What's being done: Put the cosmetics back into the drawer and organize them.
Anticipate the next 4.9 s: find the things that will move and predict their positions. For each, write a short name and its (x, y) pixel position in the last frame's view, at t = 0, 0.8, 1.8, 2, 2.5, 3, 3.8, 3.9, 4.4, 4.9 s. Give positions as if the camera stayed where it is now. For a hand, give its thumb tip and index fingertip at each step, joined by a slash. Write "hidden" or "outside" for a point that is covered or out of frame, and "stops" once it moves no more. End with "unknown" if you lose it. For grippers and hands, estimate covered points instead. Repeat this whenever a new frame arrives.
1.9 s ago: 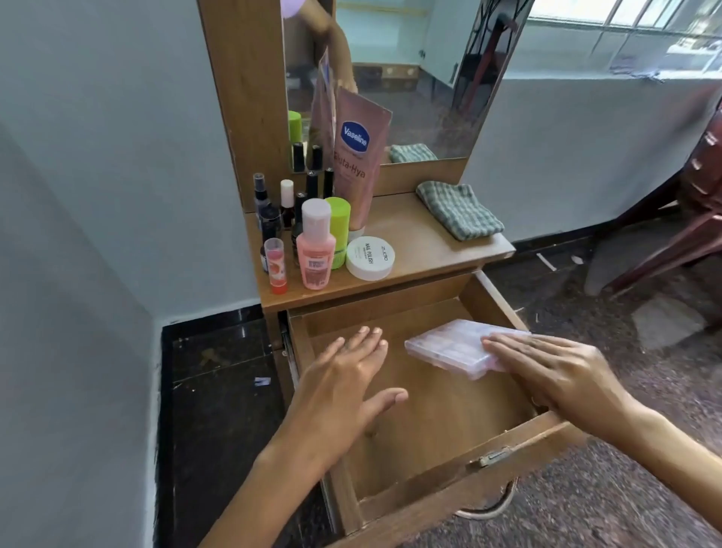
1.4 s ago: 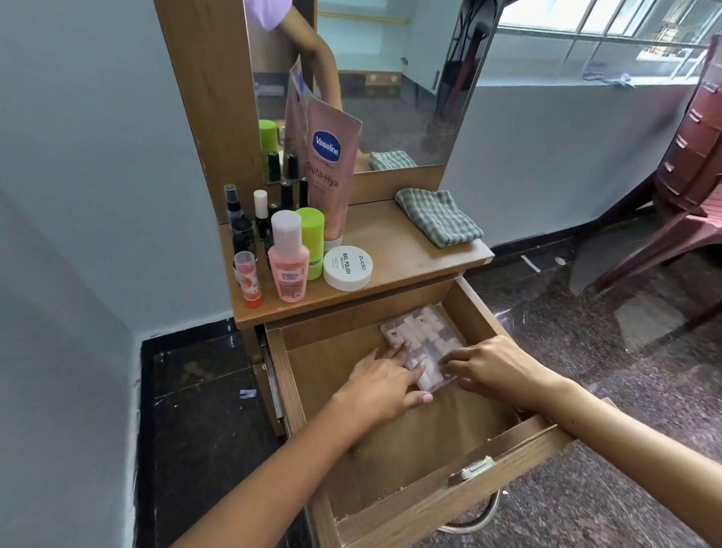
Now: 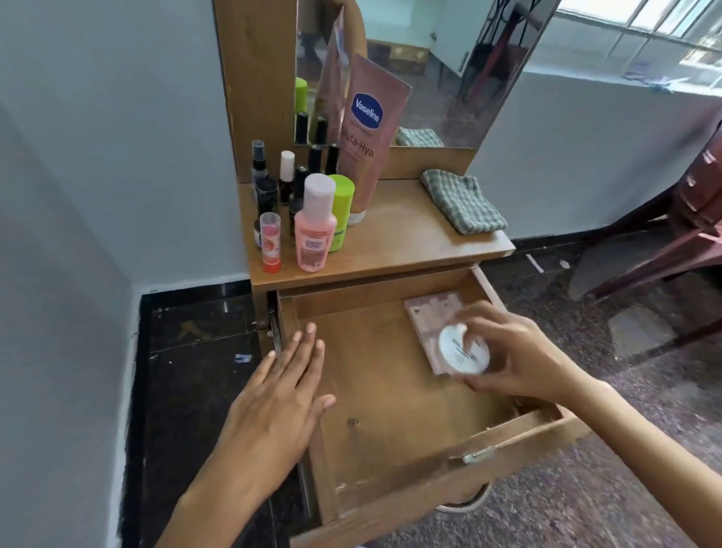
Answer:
round white jar of nail polish wipes: (463, 349) (484, 391) (487, 386) (486, 382) (484, 383) (478, 387) stops
pink bottle with pale cap: (316, 224) (316, 224) (316, 224) (316, 224) (316, 224) (315, 238) (411, 319) (407, 318) (403, 330) (402, 326)
left hand: (331, 388)/(311, 355) (329, 391)/(310, 350) (329, 394)/(313, 347) (329, 389)/(309, 354) (333, 377)/(314, 348) (327, 405)/(313, 367) (332, 393)/(314, 328) stops
right hand: (456, 378)/(464, 348) (465, 358)/(444, 332) (483, 393)/(456, 334) (482, 390)/(453, 329) (335, 300)/(328, 239) (325, 234)/(320, 208) (423, 334)/(419, 326) (429, 341)/(427, 337) (427, 371)/(425, 369) (409, 383)/(403, 350)

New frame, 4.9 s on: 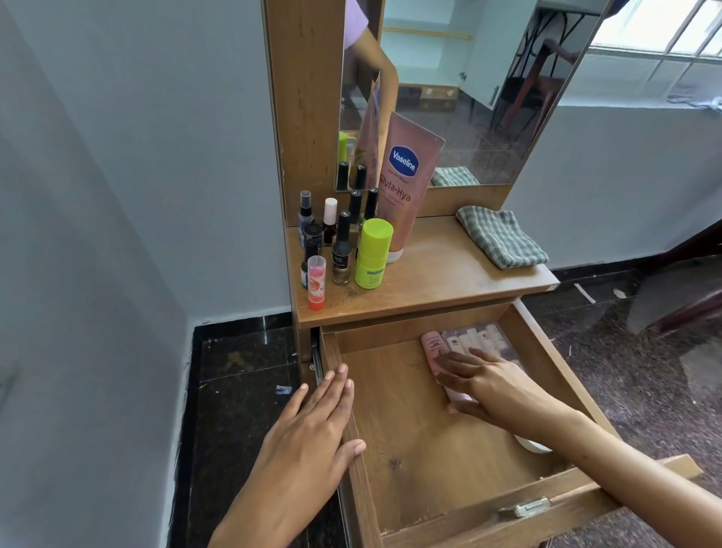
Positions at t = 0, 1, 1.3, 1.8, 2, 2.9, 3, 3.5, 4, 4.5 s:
pink bottle with pale cap: (442, 363) (428, 368) stops
pink lip balm with red base: (317, 282) (354, 317) (397, 380) (355, 360) (349, 362) stops
left hand: (370, 426)/(355, 363) (369, 431)/(357, 364) (369, 436)/(355, 365) (371, 435)/(354, 361) (372, 433)/(357, 358) (373, 434)/(357, 362) (372, 433)/(358, 360) (371, 433)/(358, 360) (373, 433)/(360, 361) (371, 420)/(355, 338)
right hand: (451, 423)/(444, 387) (361, 305)/(356, 293) (399, 378)/(398, 365) (352, 371)/(354, 362) (349, 370)/(357, 359) (353, 367)/(351, 353) (353, 365)/(351, 355) (352, 364)/(348, 350) (370, 356)/(370, 347) (384, 344)/(382, 334)

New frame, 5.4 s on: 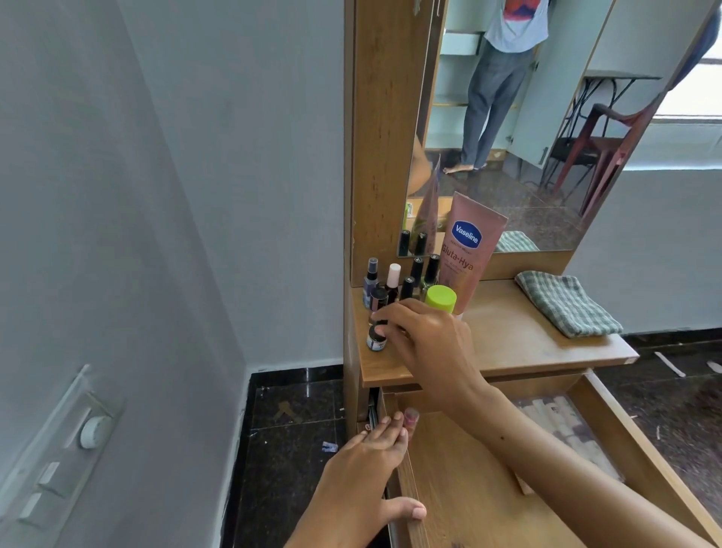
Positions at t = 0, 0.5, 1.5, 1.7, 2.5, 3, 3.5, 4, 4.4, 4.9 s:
small black bottle with white label: (377, 336) (381, 351) (421, 475) stops
clear nail polish with black cap: (407, 290) (407, 290) (407, 290) (407, 290) (404, 322) (443, 414) (445, 468) stops
right hand: (385, 325)/(380, 318) (380, 338)/(380, 318) (422, 476)/(417, 464) (421, 477)/(415, 461) (406, 337)/(402, 313) (443, 423)/(437, 394) (445, 476)/(436, 451) (443, 485)/(436, 459) (440, 483)/(435, 441) (381, 328)/(368, 283)

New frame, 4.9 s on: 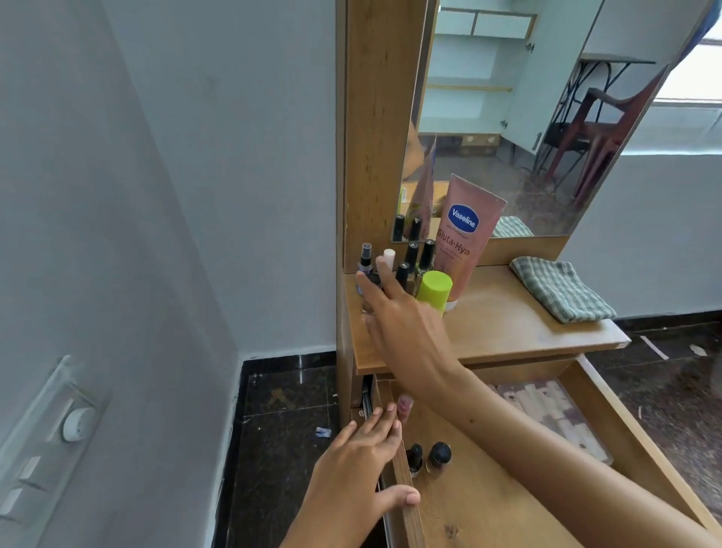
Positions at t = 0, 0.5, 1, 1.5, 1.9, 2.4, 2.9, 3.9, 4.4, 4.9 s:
mauve nail polish with black cap: (370, 294) (388, 338) (479, 448) (463, 451) stops
small purple spray bottle: (364, 266) (364, 266) (364, 266) (364, 266) (364, 266) (367, 281) (371, 298) (422, 409) stops
left hand: (427, 484)/(406, 402) (428, 500)/(407, 400) (425, 480)/(407, 398) (426, 479)/(406, 396) (426, 482)/(406, 398) (406, 437)/(405, 469) (393, 448)/(410, 438) (427, 486)/(406, 399) (426, 483)/(405, 401) (431, 482)/(414, 415)
right hand: (375, 315)/(362, 269) (389, 342)/(381, 322) (480, 468)/(475, 442) (460, 464)/(452, 438) (471, 448)/(459, 414) (366, 285)/(351, 231) (375, 288)/(368, 279) (425, 396)/(418, 387) (423, 406)/(418, 386) (386, 328)/(380, 313)

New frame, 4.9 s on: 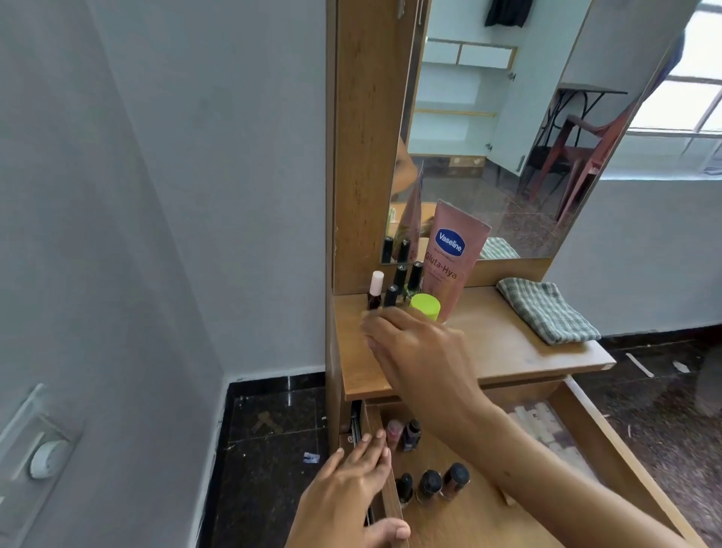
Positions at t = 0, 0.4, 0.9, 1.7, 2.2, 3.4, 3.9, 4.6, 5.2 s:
orange nail polish with black cap: (390, 298) (380, 318) (399, 380) (485, 487) stops
dark nail polish with white cap: (375, 292) (375, 292) (375, 292) (375, 292) (375, 292) (358, 320) (455, 514) (419, 529) (420, 528)
left hand: (421, 516)/(404, 442) (389, 457)/(402, 450) (416, 515)/(399, 426) (417, 515)/(396, 425) (417, 514)/(396, 426) (384, 458)/(401, 435) (416, 516)/(396, 426) (415, 513)/(395, 423) (418, 510)/(398, 424)
right hand: (375, 352)/(368, 338) (390, 294)/(375, 288) (408, 363)/(411, 356) (483, 477)/(486, 467) (475, 490)/(478, 471) (374, 316)/(356, 305) (469, 524)/(449, 514) (420, 529)/(409, 521) (426, 420)/(409, 399)

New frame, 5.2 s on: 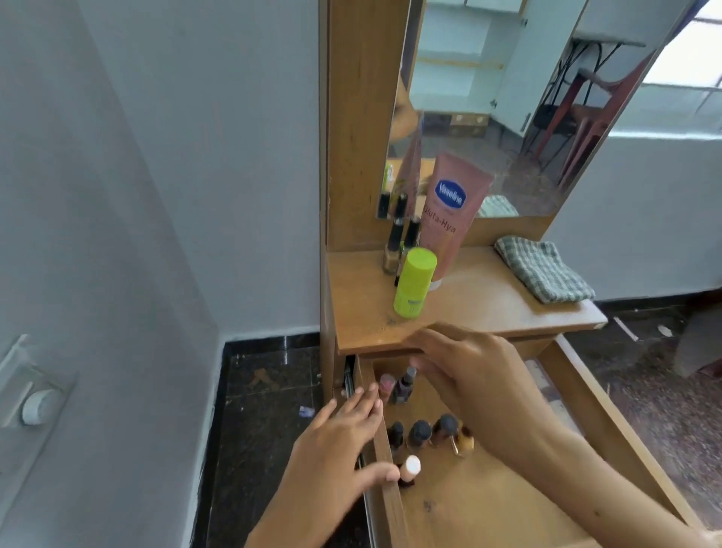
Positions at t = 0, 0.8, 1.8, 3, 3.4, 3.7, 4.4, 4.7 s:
lime green roll-on bottle: (415, 282) (421, 308) (546, 471) (538, 477) stops
slim peach makeup tube with black cap: (400, 271) (400, 271) (400, 271) (400, 284) (445, 376) (424, 385) stops
left hand: (407, 458)/(390, 379) (395, 443)/(389, 388) (408, 469)/(387, 383) (407, 461)/(390, 382) (408, 459)/(392, 379) (409, 464)/(390, 380) (413, 474)/(390, 383) (400, 446)/(390, 383)
right hand: (418, 374)/(402, 355) (429, 313)/(408, 288) (545, 495)/(530, 454) (411, 297)/(393, 280) (460, 377)/(442, 370) (437, 384)/(422, 382) (448, 377)/(425, 365) (394, 314)/(381, 284)

